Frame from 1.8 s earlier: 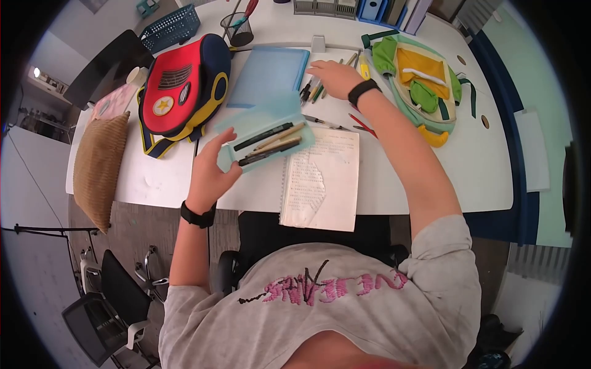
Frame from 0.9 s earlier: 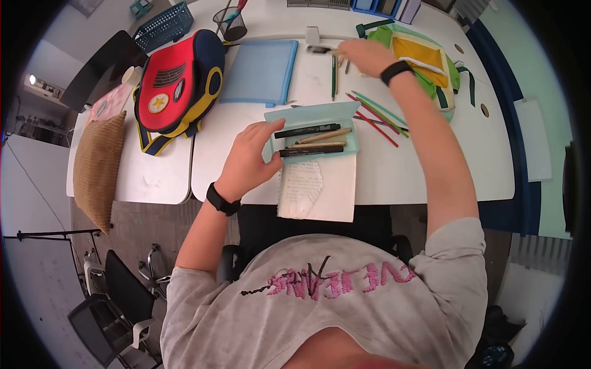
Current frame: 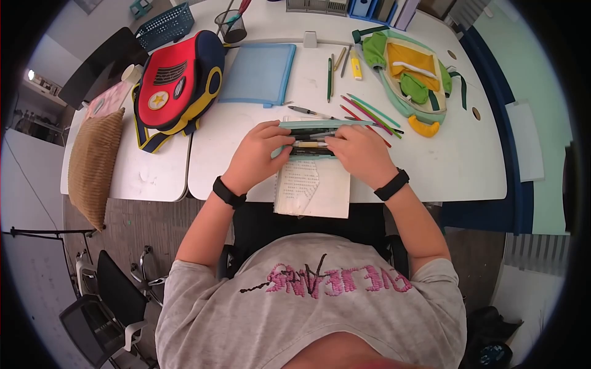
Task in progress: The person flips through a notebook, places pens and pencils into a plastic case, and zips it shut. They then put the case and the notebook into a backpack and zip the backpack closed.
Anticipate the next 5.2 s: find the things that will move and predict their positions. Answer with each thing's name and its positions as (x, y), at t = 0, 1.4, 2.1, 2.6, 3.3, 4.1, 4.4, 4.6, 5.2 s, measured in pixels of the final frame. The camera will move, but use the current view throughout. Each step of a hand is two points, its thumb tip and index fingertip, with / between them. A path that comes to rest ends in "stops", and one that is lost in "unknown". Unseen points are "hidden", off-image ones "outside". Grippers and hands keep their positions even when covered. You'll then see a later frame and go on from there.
bunch of black and clear pens: (312, 140) (326, 142) (324, 141) (328, 140) (324, 141) (327, 140) (323, 139) (323, 141) (328, 140)
tan wooden pen: (340, 58) (340, 58) (330, 60) (388, 32) (346, 153) (340, 156) (342, 153) (345, 154) (356, 148)
left hand: (287, 150)/(292, 140) (290, 156)/(294, 129) (289, 154)/(297, 124) (293, 151)/(298, 143) (297, 149)/(302, 137) (301, 153)/(307, 145) (300, 154)/(306, 147) (300, 153)/(305, 146) (298, 154)/(289, 128)
right hand: (337, 149)/(331, 144) (334, 87)/(337, 87) (338, 73)/(339, 73) (381, 48)/(376, 49) (338, 162)/(332, 152) (342, 168)/(341, 161) (336, 172)/(336, 146) (335, 172)/(335, 147) (380, 129)/(383, 112)

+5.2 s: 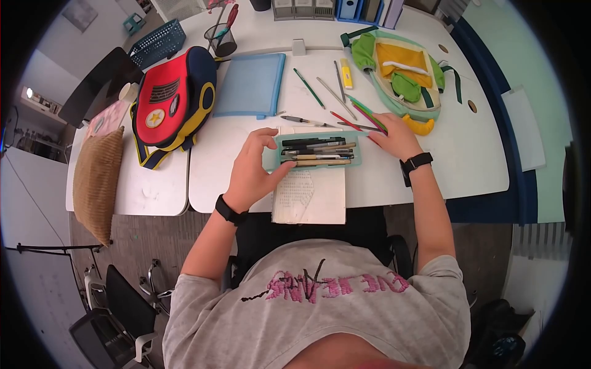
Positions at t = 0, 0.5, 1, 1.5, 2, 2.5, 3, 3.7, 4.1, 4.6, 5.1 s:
translucent teal pencil case: (314, 149) (308, 152) (309, 154) (319, 158) (308, 158) (306, 161) (305, 151) stops
left hand: (290, 164)/(279, 139) (293, 184)/(298, 162) (292, 181)/(298, 164) (302, 172)/(310, 146) (301, 179)/(307, 147) (300, 182)/(303, 151) (298, 169)/(289, 135) unknown
right hand: (374, 131)/(376, 115) (343, 161)/(336, 139) (344, 165)/(335, 141) (352, 179)/(336, 153) (324, 175)/(310, 143) (326, 178)/(309, 145) (324, 166)/(314, 138) (326, 170)/(315, 144) (327, 171)/(310, 142) (307, 164)/(294, 143) (327, 165)/(322, 144)

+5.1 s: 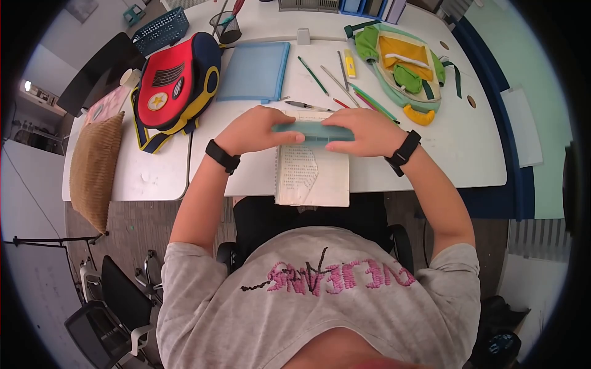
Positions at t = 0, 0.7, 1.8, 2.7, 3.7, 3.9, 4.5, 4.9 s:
translucent teal pencil case: (314, 134) (314, 136) (309, 131) stops
clear pen with black grip: (310, 106) (310, 106) (310, 106) (308, 102) (308, 147) (307, 127) (307, 128) hidden
left hand: (299, 141)/(288, 123) (304, 148)/(293, 124) (294, 156)/(282, 107) (280, 149)/(276, 117) (281, 126)/(287, 124) (285, 130)/(289, 124) (277, 145)/(266, 116) (293, 157)/(294, 136)
right hand: (333, 147)/(327, 127) (330, 143)/(328, 129) (328, 114)/(324, 97) (326, 105)/(325, 107) (332, 148)/(329, 143) (332, 139)/(324, 136) (361, 139)/(351, 130) (350, 147)/(340, 132)

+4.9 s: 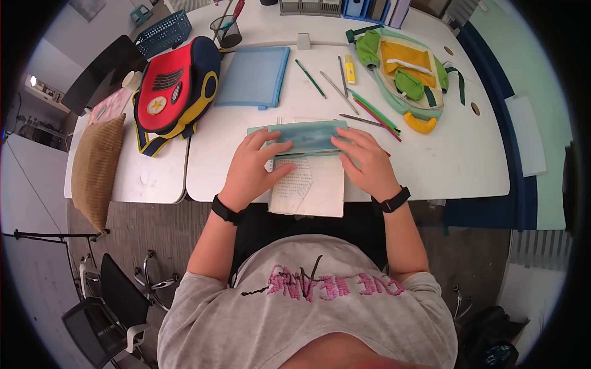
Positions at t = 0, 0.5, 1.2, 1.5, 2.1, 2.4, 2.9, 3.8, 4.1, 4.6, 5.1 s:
blue mesh zipper pouch: (252, 77) (252, 77) (252, 77) (252, 77) (252, 77) (252, 77) (252, 77) (252, 77) (252, 77) (254, 73) (268, 87)
left hand: (286, 165)/(288, 144) (284, 166)/(288, 149) (293, 158)/(298, 141) (288, 133)/(290, 121) (289, 125)/(294, 118) (293, 156)/(299, 125) (304, 185)/(302, 135) (289, 162)/(305, 137) (284, 115)/(286, 102) (267, 86)/(271, 75) (242, 94)/(253, 89)
right hand: (346, 156)/(335, 140) (339, 162)/(333, 147) (347, 151)/(327, 131) (345, 152)/(326, 134) (320, 159)/(306, 142) (333, 166)/(321, 146) (337, 167)/(330, 145) (352, 152)/(333, 136) (361, 159)/(345, 142) (362, 179)/(350, 159) (371, 128)/(371, 106)

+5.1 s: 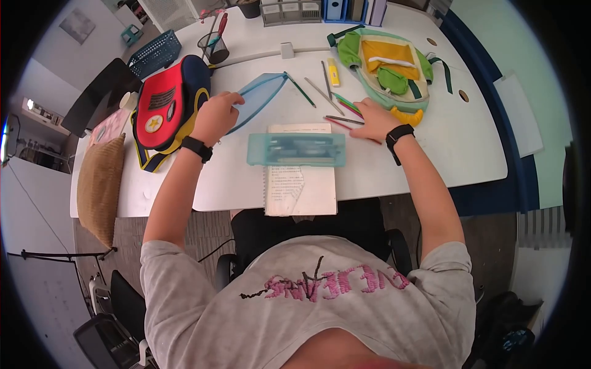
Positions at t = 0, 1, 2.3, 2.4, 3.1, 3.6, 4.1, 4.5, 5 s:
blue mesh zipper pouch: (253, 98) (229, 81) stops
bunch of colored pencils: (349, 113) (316, 100) (319, 59) (320, 61) (323, 70) (325, 57) (299, 65) (272, 69) (266, 70)
dark green pencil: (300, 89) (300, 89) (283, 37) (278, 34) (306, 59) (282, 41) (288, 46) (265, 52) (259, 60)
beige pencil: (324, 96) (324, 96) (312, 45) (309, 46) (321, 77) (277, 43) (285, 48) (262, 51) (255, 60)
gray pencil: (327, 80) (327, 80) (327, 80) (327, 80) (327, 80) (327, 80) (327, 80) (327, 80) (319, 68)
left hand: (231, 107)/(241, 102) (264, 91)/(272, 85) (302, 52)/(292, 58) (297, 47)/(293, 49) (287, 60)/(294, 53) (287, 54)/(290, 58) (298, 74)/(309, 64) (284, 64)/(286, 56) (283, 62)/(280, 72)
right hand: (357, 127)/(355, 105) (321, 108)/(325, 104) (305, 43)/(296, 46) (304, 44)/(295, 47) (303, 59)/(297, 61) (312, 36)/(302, 38) (288, 44)/(281, 50) (303, 43)/(305, 43) (329, 84)/(333, 77)

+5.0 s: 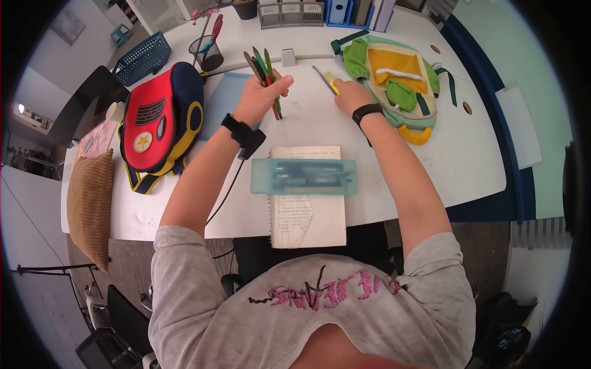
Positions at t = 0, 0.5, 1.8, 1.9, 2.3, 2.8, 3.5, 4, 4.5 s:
blue mesh zipper pouch: (231, 100) (231, 100) (231, 100) (231, 100) (231, 100) (231, 100) (248, 101) (365, 104) (345, 117)
bunch of colored pencils: (270, 85) (281, 89) (278, 81) (277, 78) (292, 75) (321, 78) (365, 98) (310, 145) (305, 168)
gray pencil: (324, 79) (335, 83) (293, 67) (293, 59) (300, 51) hidden hidden hidden hidden
yellow highlighter: (331, 82) (324, 93) (357, 63) (347, 65) (309, 81) (329, 67) (385, 84) (356, 99) (305, 181)
left hand: (290, 77)/(285, 87) (301, 94)/(288, 108) (298, 91)/(282, 102) (299, 84)/(286, 99) (316, 72)/(313, 80) (330, 103)/(322, 89) (247, 107)/(247, 107) (297, 104)/(302, 99) (302, 98)/(308, 96)
right hand: (335, 97)/(339, 89) (335, 107)/(338, 104) (350, 76)/(347, 78) (342, 77)/(337, 82) (308, 87)/(303, 82) (304, 64)/(306, 76) (344, 86)/(349, 87) (303, 126)/(290, 129) (306, 156)/(292, 154)

